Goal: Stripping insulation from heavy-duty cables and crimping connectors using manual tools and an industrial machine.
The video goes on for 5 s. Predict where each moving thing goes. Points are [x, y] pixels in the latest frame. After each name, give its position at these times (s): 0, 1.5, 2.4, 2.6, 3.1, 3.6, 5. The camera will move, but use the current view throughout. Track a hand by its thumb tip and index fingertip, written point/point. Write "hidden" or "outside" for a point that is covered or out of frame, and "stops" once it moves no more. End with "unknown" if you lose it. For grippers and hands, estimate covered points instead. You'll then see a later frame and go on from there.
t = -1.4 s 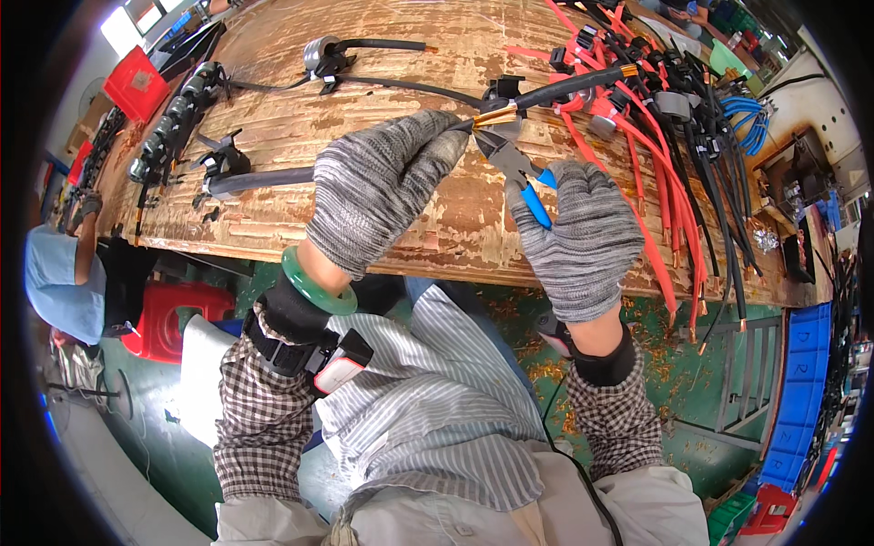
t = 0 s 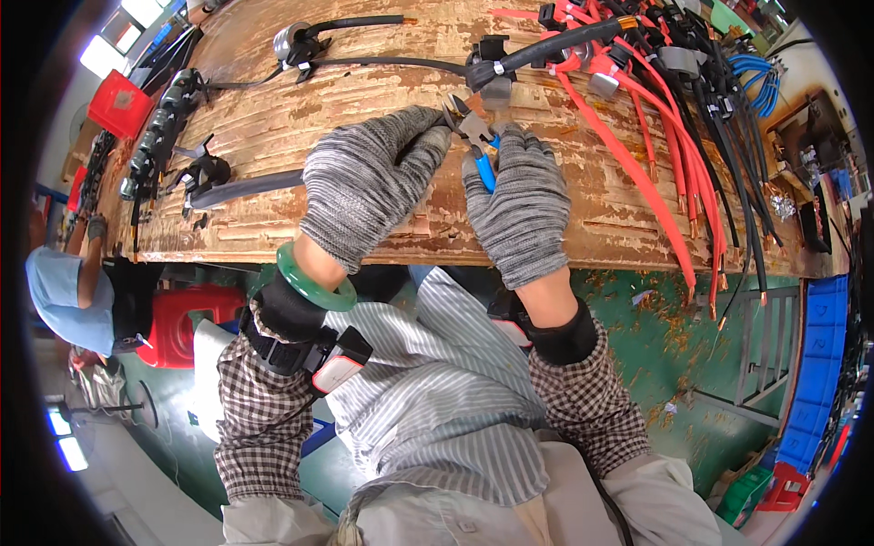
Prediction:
blue-handled cutting pliers: [477, 134] [442, 147] [442, 147] [442, 147] [442, 147] [443, 146] [538, 127]
black cable assembly with metal ring: [209, 180] [166, 204] outside outside hidden hidden hidden
black cable assembly with metal ring: [489, 72] [489, 72] [489, 72] [489, 72] [508, 56] outside [349, 18]
black cable assembly with metal ring: [298, 48] [298, 48] [298, 48] [298, 48] [298, 48] [298, 48] [298, 176]
left hand: [438, 140]/[427, 125] [405, 177]/[419, 141] [190, 178]/[189, 164] [289, 91]/[288, 78] [525, 56]/[518, 37] unknown
right hand: [472, 161]/[503, 131] [379, 291]/[382, 255] outside outside [704, 53]/[714, 41] [466, 228]/[461, 211] [562, 169]/[554, 169]

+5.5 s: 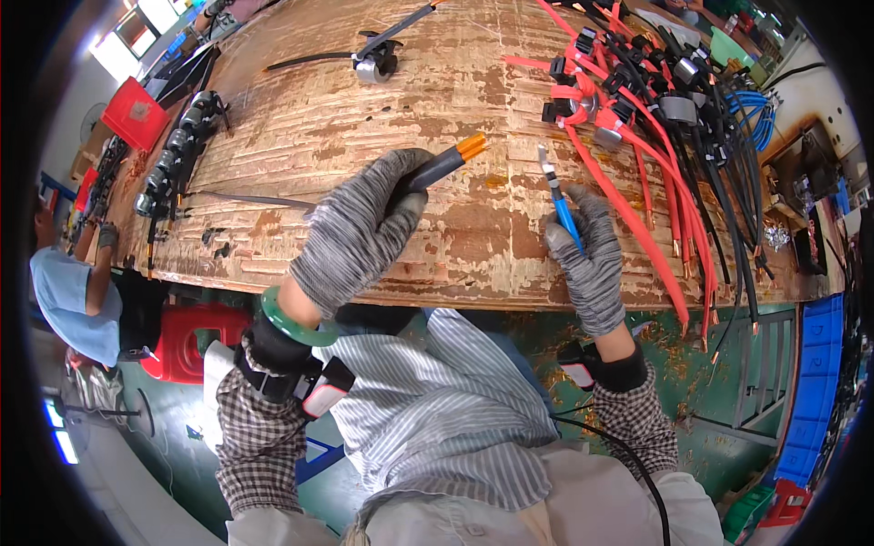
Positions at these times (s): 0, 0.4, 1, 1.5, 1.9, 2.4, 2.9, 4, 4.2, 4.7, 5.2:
blue-handled cutting pliers: [553, 182] [564, 206] [516, 226] [510, 223] [514, 222] [494, 238] [512, 241] [567, 226] [589, 231] [566, 265] [572, 258]
black cable assembly with metal ring: [358, 207] [332, 216] [341, 215] [344, 214] [345, 219] [341, 215] [351, 226] [357, 224] stops
left hand: [418, 199]/[421, 167] [449, 183]/[453, 188] [446, 217]/[446, 230] [446, 225]/[453, 226] [454, 239]/[469, 231] [441, 237]/[449, 222] [509, 251]/[468, 226] [473, 276]/[472, 235] [463, 270]/[473, 240] [466, 276]/[482, 248] [477, 286]/[486, 256]
right hand: [558, 222]/[567, 205] [546, 235]/[556, 215] [509, 245]/[517, 198] [507, 241]/[513, 189] [514, 237]/[519, 193] [490, 293]/[489, 278] [496, 261]/[510, 222] [554, 237]/[570, 202] [579, 244]/[593, 205] [570, 283]/[584, 240] [598, 259]/[604, 226]

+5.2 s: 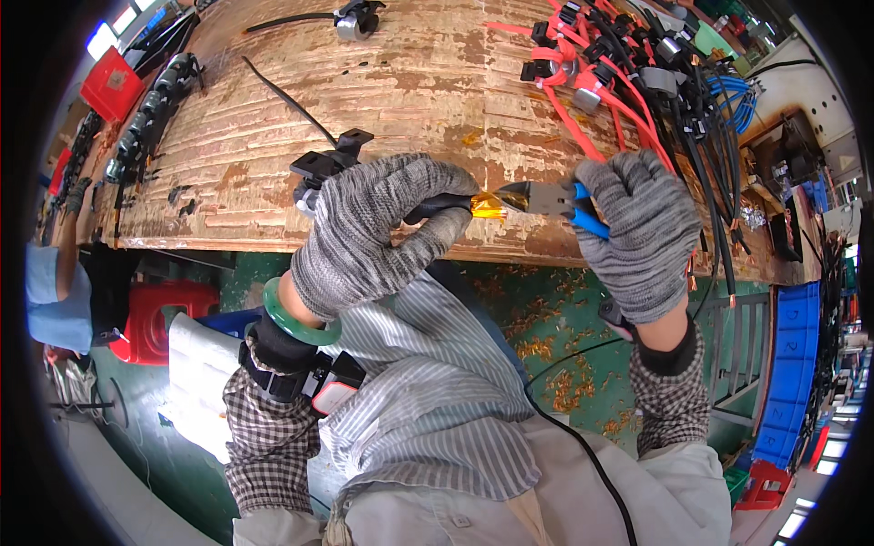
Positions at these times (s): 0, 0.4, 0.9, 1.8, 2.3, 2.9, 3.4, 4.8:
blue-handled cutting pliers: [553, 199] [624, 103] [530, 208] [512, 202] [522, 211] [486, 221] [480, 220] [467, 227]
black cable assembly with metal ring: [328, 171] [322, 169] [332, 160] [337, 162] [335, 160] [319, 160] stops
left hand: [453, 222]/[464, 190] [459, 216]/[454, 201] [432, 233]/[432, 221] [447, 255]/[445, 224] [438, 243]/[425, 222] [413, 235]/[406, 222] [413, 234]/[409, 220] [418, 246]/[433, 230]
right hand: [579, 204]/[586, 169] [570, 149]/[563, 140] [544, 209]/[522, 149] [481, 253]/[485, 232] [468, 255]/[466, 235] [486, 245]/[486, 204] [491, 247]/[475, 196] [462, 242]/[450, 189]

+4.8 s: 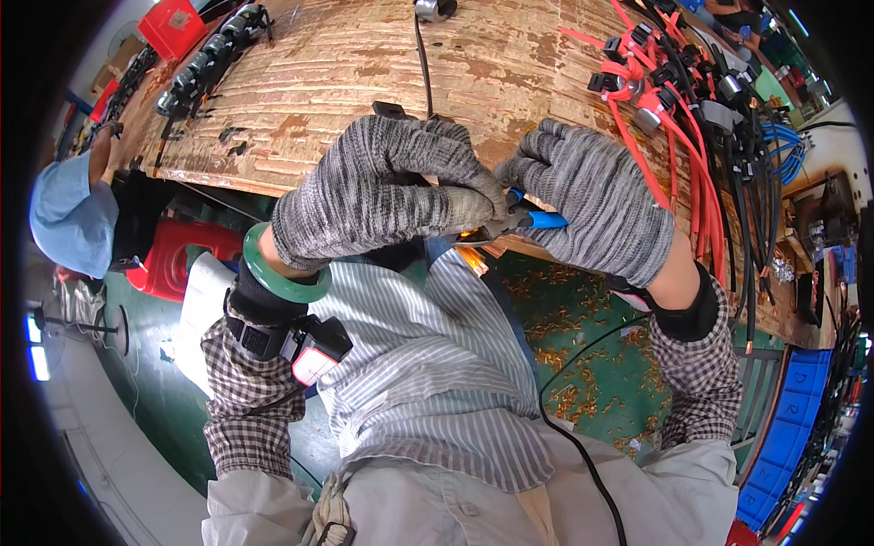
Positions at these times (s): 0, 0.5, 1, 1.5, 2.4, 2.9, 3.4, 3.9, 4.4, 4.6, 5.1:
blue-handled cutting pliers: [519, 214] [522, 197] [534, 212] [604, 190] [573, 159] [574, 144] [580, 148] [622, 147] [659, 117] [657, 121] [630, 158]
black cable assembly with metal ring: [399, 116] [408, 123] [396, 137] [415, 111] [431, 105] [425, 107] [434, 107] [431, 96] [433, 92] [425, 88] [432, 100]
left hand: [478, 216]/[493, 205] [454, 248]/[471, 204] [426, 267]/[448, 237] [512, 161]/[517, 134] [551, 137]/[545, 119] [557, 123]/[554, 115] [593, 130]/[576, 121] [570, 122]/[554, 110] [554, 110]/[547, 102] [546, 109]/[546, 101] [506, 161]/[557, 145]
right hand: [512, 227]/[510, 175] [510, 202]/[528, 171] [506, 228]/[513, 191] [578, 200]/[582, 190] [560, 169]/[582, 154] [557, 159]/[574, 164] [562, 146]/[586, 138] [609, 143]/[599, 142] [617, 105]/[605, 100] [639, 112]/[608, 111] [601, 154]/[587, 152]

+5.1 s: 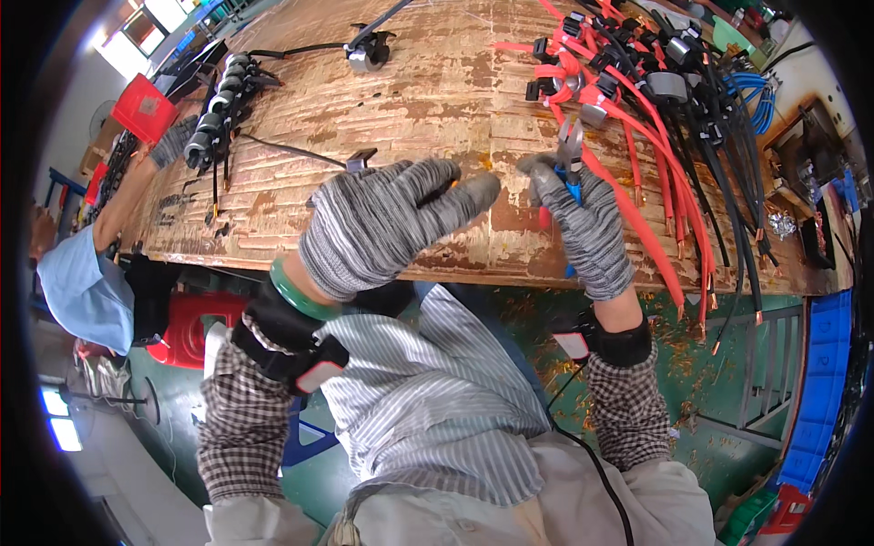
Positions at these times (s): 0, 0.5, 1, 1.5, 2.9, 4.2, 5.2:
blue-handled cutting pliers: [568, 164] [593, 181] [481, 299] [454, 305] [339, 297] [345, 267] [335, 206]
black cable assembly with metal ring: [350, 172] [354, 204] [334, 227] [308, 240] [317, 229] [398, 222] [364, 179]
left hand: [431, 208]/[476, 178] [422, 283]/[435, 259] [409, 331]/[407, 316] [390, 346]/[392, 328] [365, 371]/[333, 328] [307, 353]/[295, 311] [404, 321]/[427, 334]
right hand: [535, 169]/[525, 169] [543, 198]/[543, 182] [497, 295]/[489, 246] [484, 284]/[433, 240] [337, 326]/[336, 305] [330, 293]/[328, 280] [351, 222]/[369, 204]

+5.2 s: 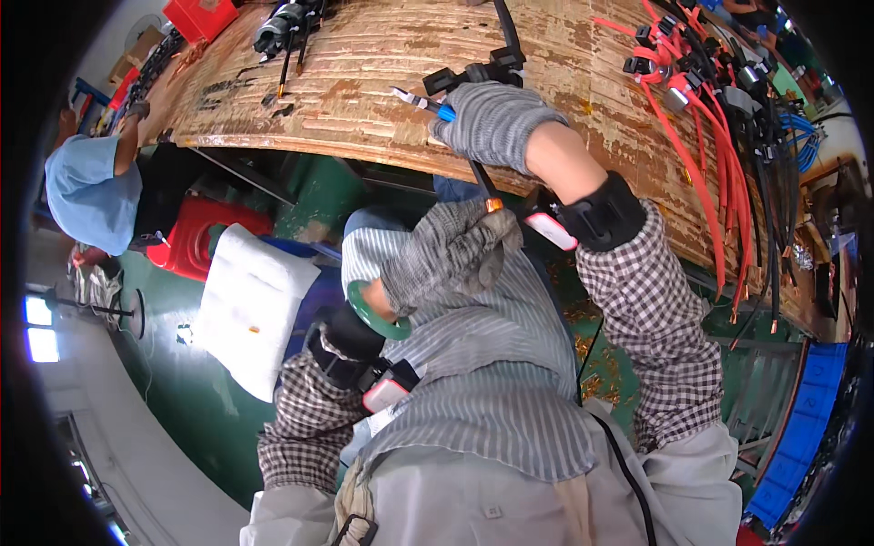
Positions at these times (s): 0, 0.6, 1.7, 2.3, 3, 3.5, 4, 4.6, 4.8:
blue-handled cutting pliers: [430, 105] [549, 198] [565, 180] [562, 209] [576, 175] [566, 159] [558, 165] [566, 150] [565, 150]
black cable assembly with metal ring: [485, 79] [483, 85] [517, 86] [522, 82] [525, 81] [521, 74] stops
left hand: [507, 217]/[516, 242] [502, 214]/[517, 223] [510, 188]/[524, 225] [518, 179]/[528, 220] [536, 176]/[545, 210] [541, 164]/[545, 201] [506, 140]/[520, 182] [507, 147]/[517, 187] [509, 149]/[519, 189]
right hand: [448, 122]/[462, 114] [562, 202]/[576, 155] [602, 175]/[604, 149] [548, 229]/[559, 209] [595, 183]/[606, 135] [558, 157]/[569, 137] [560, 178]/[574, 134] [605, 153]/[588, 105] [606, 152]/[589, 111]

